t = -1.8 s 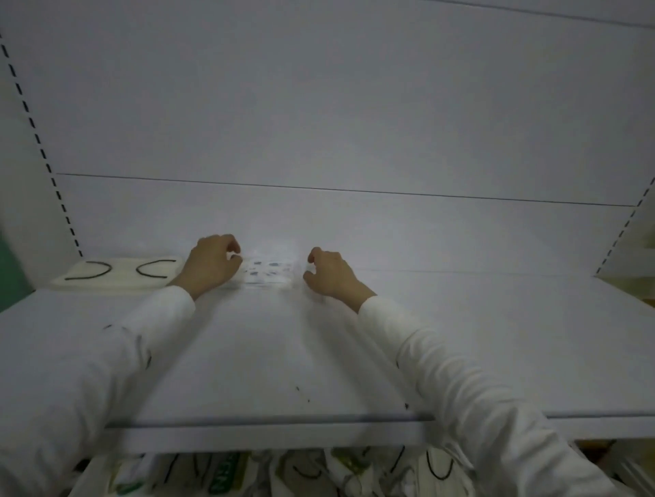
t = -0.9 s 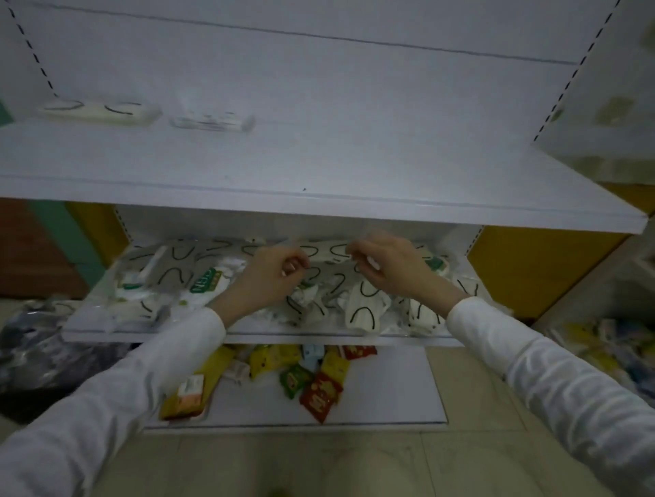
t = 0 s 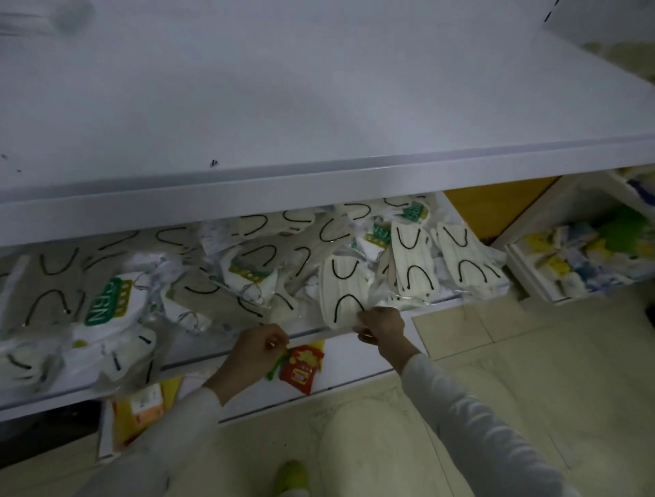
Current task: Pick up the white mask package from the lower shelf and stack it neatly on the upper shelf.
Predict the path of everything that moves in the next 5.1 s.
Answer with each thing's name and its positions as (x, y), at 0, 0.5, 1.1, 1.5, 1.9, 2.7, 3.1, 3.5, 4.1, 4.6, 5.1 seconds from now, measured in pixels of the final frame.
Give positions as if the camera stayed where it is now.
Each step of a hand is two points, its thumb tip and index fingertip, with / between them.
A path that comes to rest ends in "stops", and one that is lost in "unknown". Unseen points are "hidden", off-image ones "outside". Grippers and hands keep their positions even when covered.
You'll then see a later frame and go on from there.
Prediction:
white mask package with black ear loops: (345, 290) (356, 300) (359, 307) (376, 313) (376, 308) (423, 264) (439, 12) (362, 78) (81, 59) outside outside
white mask package with black ear loops: (412, 259) (412, 259) (408, 259) (397, 263) (393, 258) hidden hidden hidden hidden hidden hidden
left hand: (281, 345)/(287, 344) (325, 324)/(326, 331) (355, 309)/(353, 298) (371, 316)/(368, 303) (370, 308)/(362, 298) (452, 269)/(398, 242) (400, 19)/outside (288, 84)/(287, 61) outside unknown
right hand: (359, 319)/(361, 317) (379, 321)/(379, 316) (436, 289)/(435, 285) (429, 286)/(434, 293) (439, 281)/(442, 271) (495, 275)/(484, 244) (571, 9)/outside (462, 73)/(462, 26) (253, 30)/(260, 47) outside outside

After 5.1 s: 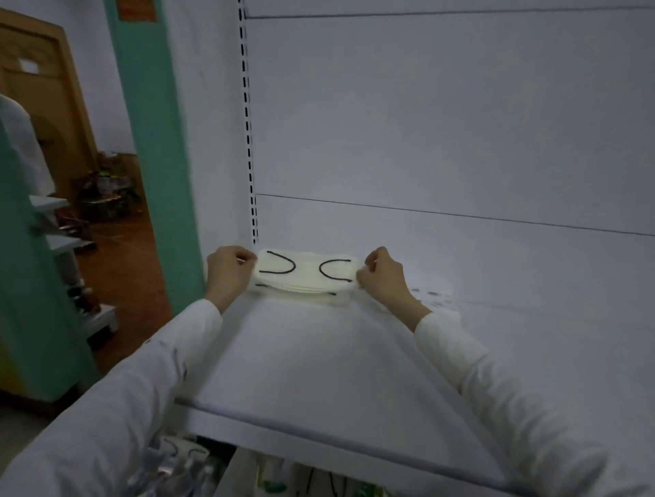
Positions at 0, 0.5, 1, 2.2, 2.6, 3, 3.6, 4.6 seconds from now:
gray mask package with black ear loops: (324, 465) (324, 465) (324, 465) (324, 465) (307, 462) (304, 464) (280, 483) (277, 475)
left hand: (250, 260)/(255, 259) (255, 266)/(259, 272) (249, 276)/(255, 271) outside outside outside outside (272, 484)/(272, 483)
right hand: (365, 272)/(367, 264) (348, 284)/(345, 285) (330, 292)/(329, 274) (327, 471)/(331, 482) (305, 482)/(332, 468) (304, 485)/(330, 466) (301, 482)/(324, 472) (301, 469)/(299, 493)

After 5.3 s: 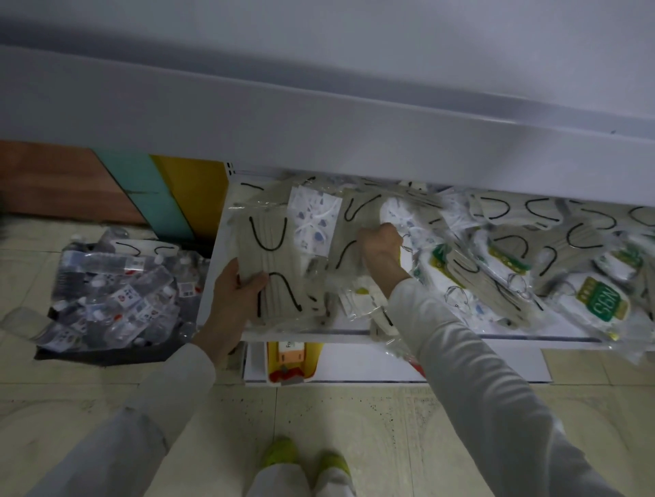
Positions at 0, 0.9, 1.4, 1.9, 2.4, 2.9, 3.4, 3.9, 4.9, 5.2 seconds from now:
gray mask package with black ear loops: (271, 264) (317, 256) (425, 334) outside outside outside outside outside outside outside
left hand: (263, 272)/(257, 257) (318, 252)/(286, 243) (288, 350)/(274, 263) outside outside outside outside outside outside outside
right hand: (367, 234)/(374, 234) (354, 266)/(373, 259) (574, 334)/(628, 333) outside outside outside outside outside outside outside

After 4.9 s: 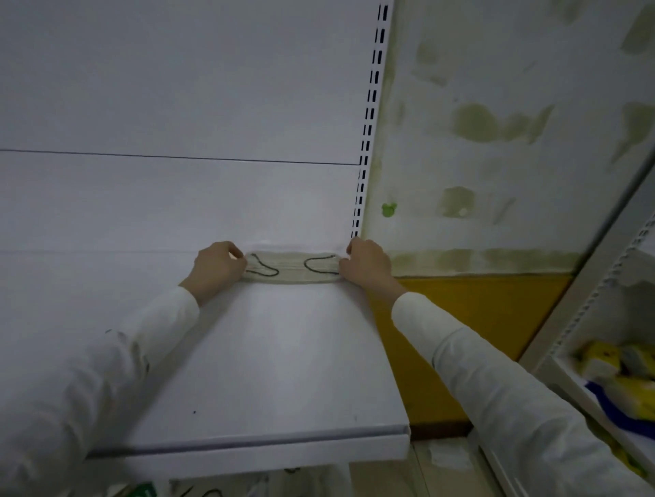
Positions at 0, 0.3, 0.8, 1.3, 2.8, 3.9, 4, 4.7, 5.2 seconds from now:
white mask package with black ear loops: (297, 485) (297, 485) (297, 485) (296, 486) outside outside outside outside outside
white mask package with black ear loops: hidden hidden hidden (224, 402) (224, 397) (253, 387) (254, 387) (258, 387) (251, 391)
left hand: (242, 259)/(240, 258) (236, 267)/(235, 262) outside outside outside outside outside outside outside
right hand: (346, 260)/(350, 254) (353, 264)/(344, 249) outside (296, 496)/(324, 489) (265, 389)/(271, 393) (290, 376)/(292, 383) (291, 376)/(292, 385) (289, 376)/(296, 374) (279, 381)/(280, 389)

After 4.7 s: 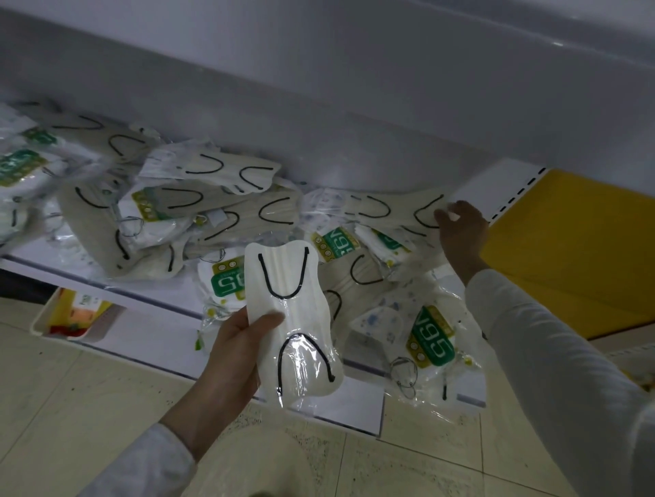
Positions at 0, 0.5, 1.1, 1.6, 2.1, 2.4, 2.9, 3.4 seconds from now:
white mask package with black ear loops: (293, 320) (306, 310) (342, 325) (305, 305) (311, 306) (300, 301) (271, 307) (130, 280)
white mask package with black ear loops: (401, 208) (414, 201) (344, 315) hidden hidden hidden hidden hidden
white mask package with black ear loops: hidden (419, 215) (419, 215) (385, 210) (379, 207) (390, 282) hidden hidden
white mask package with black ear loops: (229, 171) (229, 171) (229, 171) (229, 171) (229, 171) (229, 171) (229, 171) (213, 167)
left hand: (285, 315)/(288, 301) (295, 295)/(299, 283) (343, 321)/(343, 295) (297, 302)/(294, 279) (304, 300)/(299, 275) (286, 280)/(290, 270) (269, 301)/(260, 281) (118, 271)/(117, 252)
right hand: (442, 210)/(447, 212) (448, 204)/(442, 216) (338, 256)/(347, 244) (417, 233)/(427, 242) (414, 214)/(419, 214) (398, 237)/(385, 212) (280, 255)/(274, 224) (248, 176)/(266, 183)

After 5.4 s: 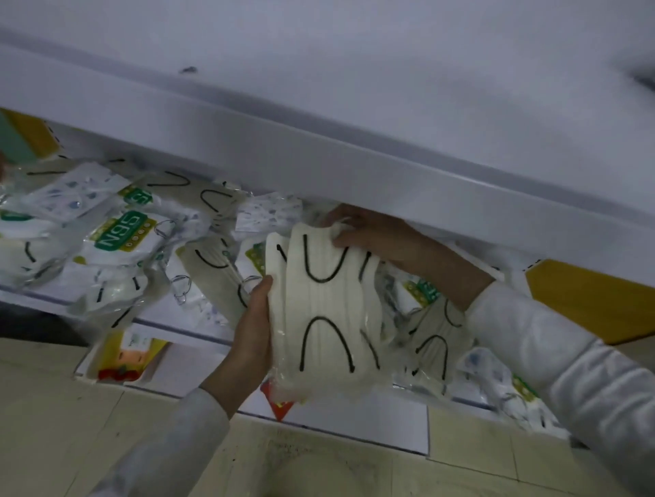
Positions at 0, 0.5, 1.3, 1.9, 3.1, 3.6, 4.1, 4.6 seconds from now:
white mask package with black ear loops: (322, 307) (412, 385) hidden outside hidden hidden outside outside
left hand: (275, 276)/(296, 278) (359, 323)/(373, 353) unknown
right hand: (335, 238)/(323, 229) (395, 289)/(372, 266) unknown

